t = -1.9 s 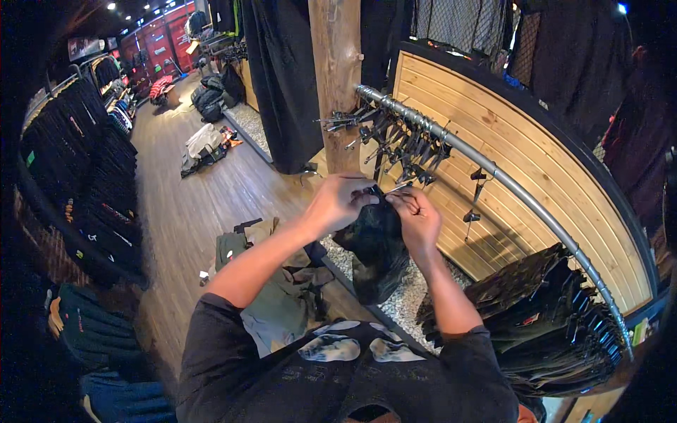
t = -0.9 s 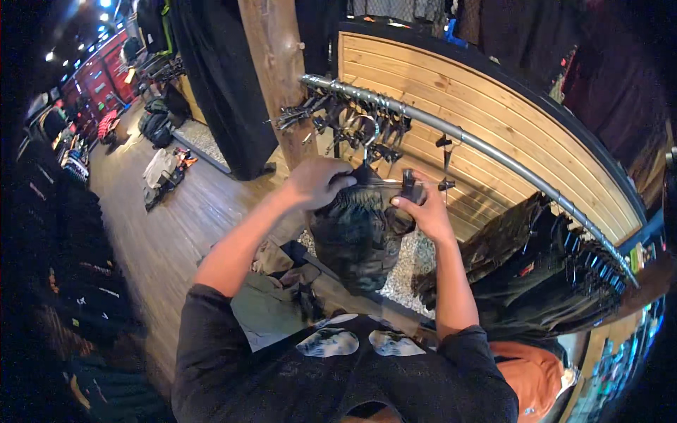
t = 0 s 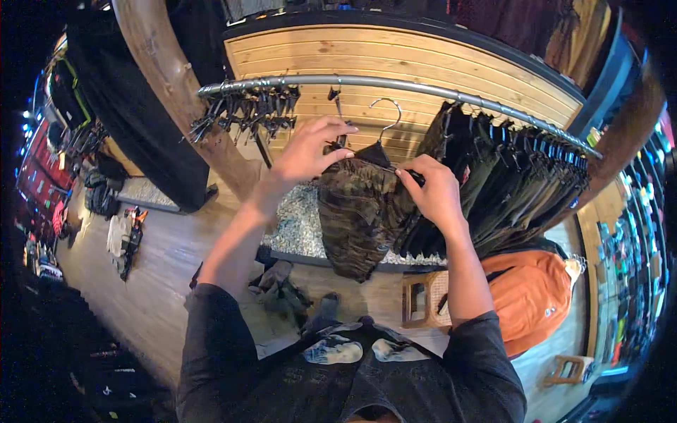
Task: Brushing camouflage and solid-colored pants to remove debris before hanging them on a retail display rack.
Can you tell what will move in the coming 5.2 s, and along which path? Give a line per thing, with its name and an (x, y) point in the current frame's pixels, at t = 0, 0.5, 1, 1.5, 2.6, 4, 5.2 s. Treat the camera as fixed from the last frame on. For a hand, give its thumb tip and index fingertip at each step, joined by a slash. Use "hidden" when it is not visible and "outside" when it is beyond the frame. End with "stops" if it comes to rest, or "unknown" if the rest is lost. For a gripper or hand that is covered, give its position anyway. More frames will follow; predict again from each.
camouflage cargo pants: (358, 211) (395, 206) (367, 177) (360, 182) (380, 159) (374, 182) (357, 257)
black clip hanger with metal hook: (373, 155) (409, 162) (385, 140) (386, 139) (397, 127) (402, 117) hidden
empty black clip hanger: (338, 111) (337, 115) (267, 108) (264, 106) hidden hidden hidden
left hand: (349, 155)/(353, 137) (358, 115)/(363, 111) (282, 120)/(281, 113) (278, 119)/(277, 116) (371, 148)/(375, 134) (342, 228)/(343, 218) (353, 343)/(352, 339)
right hand: (403, 176)/(405, 170) (425, 175)/(427, 174) (397, 149)/(399, 148) (396, 149)/(399, 148) (405, 153)/(436, 130) (376, 228)/(379, 223) (380, 332)/(380, 328)

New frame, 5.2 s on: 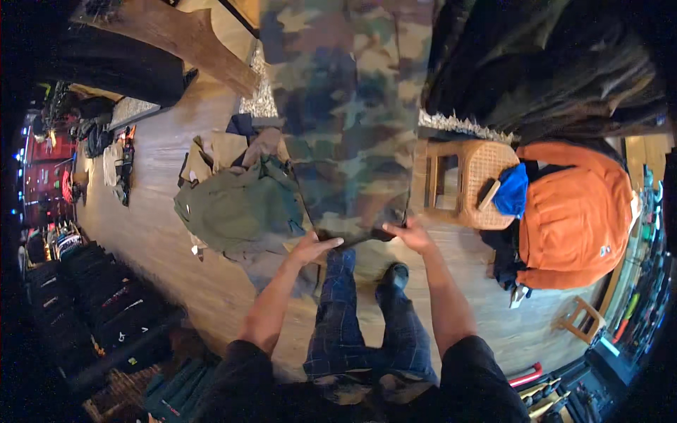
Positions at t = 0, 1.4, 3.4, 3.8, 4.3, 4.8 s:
camouflage cargo pants: (347, 106) (374, 168) (386, 161) (389, 164) (390, 153) (371, 122)
wooden clothes brush: (488, 194) (490, 193) (413, 150) (375, 114) (421, 128) (387, 193)
left hand: (341, 245)/(341, 238) (377, 228)/(375, 222) (374, 264)/(385, 245) (374, 274)/(387, 257) (376, 280)/(387, 263) (333, 183)/(311, 158)
right hand: (384, 228)/(385, 222) (488, 198)/(502, 194) (398, 187)/(401, 173) (390, 133)/(391, 117) (439, 148)/(442, 134) (398, 202)/(394, 188)

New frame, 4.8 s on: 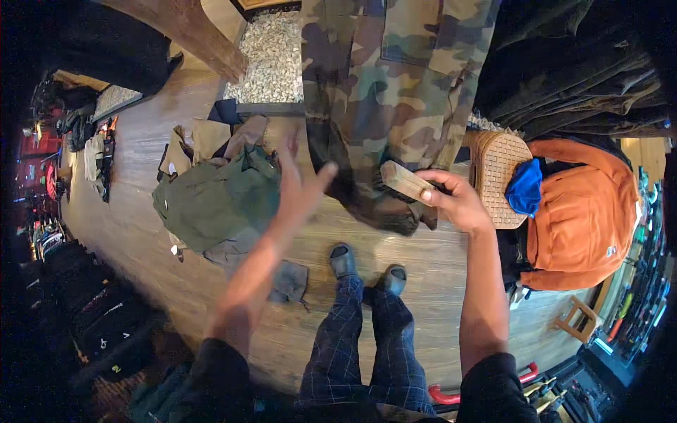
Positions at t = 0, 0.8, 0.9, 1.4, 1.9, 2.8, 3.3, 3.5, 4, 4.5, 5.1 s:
camouflage cargo pants: (386, 95) (363, 59) (360, 47) (348, 27) (335, 6) outside outside outside outside outside outside
wooden clothes brush: (407, 183) (353, 121) (441, 70) (330, 63) (366, 19) outside outside outside hidden hidden outside
left hand: (335, 170)/(308, 137) (319, 156)/(320, 144) (330, 148)/(330, 141) (307, 165)/(310, 160) (288, 124)/(291, 110) (273, 35)/(288, 36) (273, 62)/(277, 64) (284, 71)/(284, 66) outside outside outside
right hand: (419, 195)/(410, 178) (384, 131)/(389, 112) (427, 91)/(433, 82) (389, 59)/(395, 43) (418, 29)/(399, 24) outside outside outside unknown

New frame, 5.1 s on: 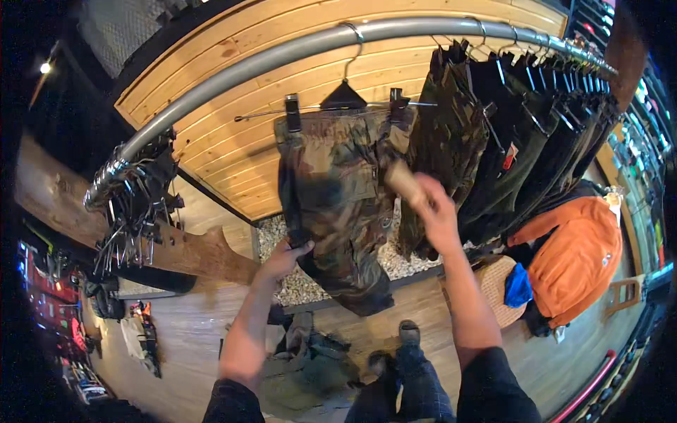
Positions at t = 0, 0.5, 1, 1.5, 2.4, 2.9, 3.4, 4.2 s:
camouflage cargo pants: (336, 201) (356, 165) (376, 184) (336, 178) (359, 162) (335, 182) (328, 198) (317, 187)
black clip hanger with metal hook: (344, 97) (345, 95) (319, 104) (320, 107) (322, 101) (323, 104) (308, 111) (302, 100)
wooden clothes brush: (406, 186) (438, 173) (348, 176) (348, 171) (332, 204) (385, 172) (339, 156) (384, 179)
left hand: (315, 243)/(313, 234) (367, 219)/(344, 187) (331, 178)/(310, 143) (350, 155)/(329, 131) (301, 191)/(304, 184) (297, 201)/(303, 195) (289, 210)/(296, 199) (326, 269)/(295, 247)
right hand: (410, 202)/(411, 184) (437, 187)/(428, 175) (366, 184)/(347, 182) (348, 197)/(332, 191) (356, 216)/(362, 194) (377, 191)/(382, 181) (355, 174)/(363, 155) (389, 183)/(379, 178)

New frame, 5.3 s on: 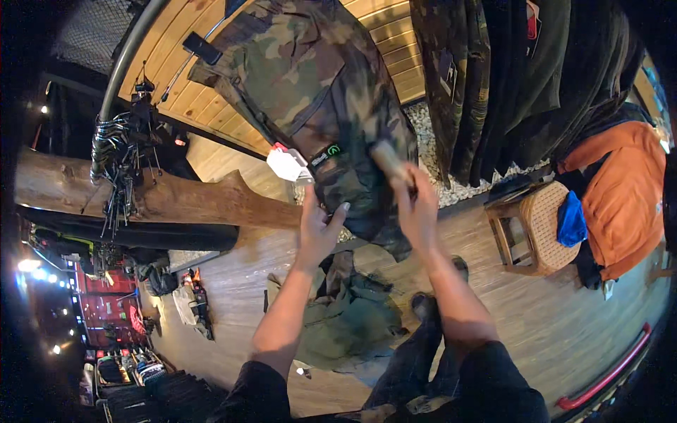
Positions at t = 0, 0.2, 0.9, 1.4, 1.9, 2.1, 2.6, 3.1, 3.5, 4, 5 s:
camouflage cargo pants: (312, 106) (326, 108) (351, 156) (365, 161) (367, 179) (360, 184) (358, 185) (344, 194) (334, 211) (366, 219) (370, 231)
wooden clothes brush: (391, 165) (406, 190) (422, 232) (444, 250) (456, 247) (445, 260) (452, 259) (446, 276) (414, 298) (449, 258) (467, 302)
left hand: (348, 205)/(324, 169) (354, 208)/(321, 168) (366, 222)/(374, 214) (389, 229)/(405, 214) (400, 245)/(399, 233) (401, 256)/(406, 248) (414, 291)/(440, 278) (379, 292)/(394, 277) (375, 300)/(386, 288) (367, 306)/(362, 288) (376, 311)/(359, 284)
right hand: (394, 186)/(403, 170) (403, 203)/(410, 192) (416, 243)/(420, 234) (431, 252)/(433, 248) (450, 250)/(452, 247) (445, 259)/(443, 255) (447, 263)/(441, 260) (436, 280)/(436, 272) (406, 307)/(409, 302) (445, 256)/(442, 251) (453, 283)/(458, 268)

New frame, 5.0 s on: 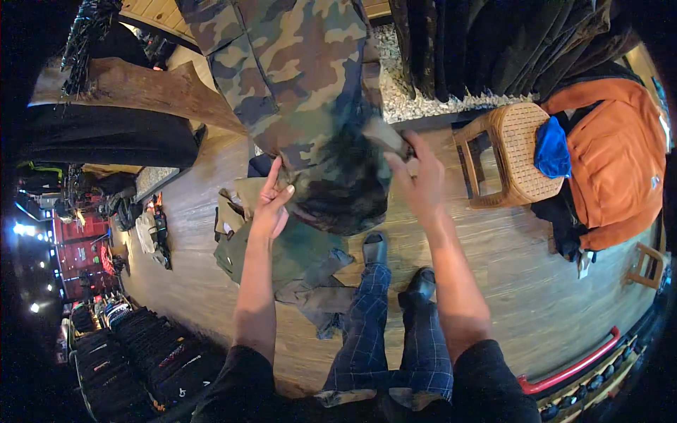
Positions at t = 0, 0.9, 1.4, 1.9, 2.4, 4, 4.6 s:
camouflage cargo pants: (301, 100) (290, 81) outside outside outside outside outside
wooden clothes brush: (387, 139) (441, 169) (529, 174) (545, 163) (574, 34) hidden hidden
left hand: (294, 191)/(280, 158) (298, 193)/(288, 163) (467, 181)/(472, 168) (489, 142)/(493, 129) (189, 18)/(191, 13) unknown
right hand: (388, 154)/(398, 139) (448, 183)/(449, 176) (529, 179)/(527, 183) (547, 176)/(547, 174) outside outside outside

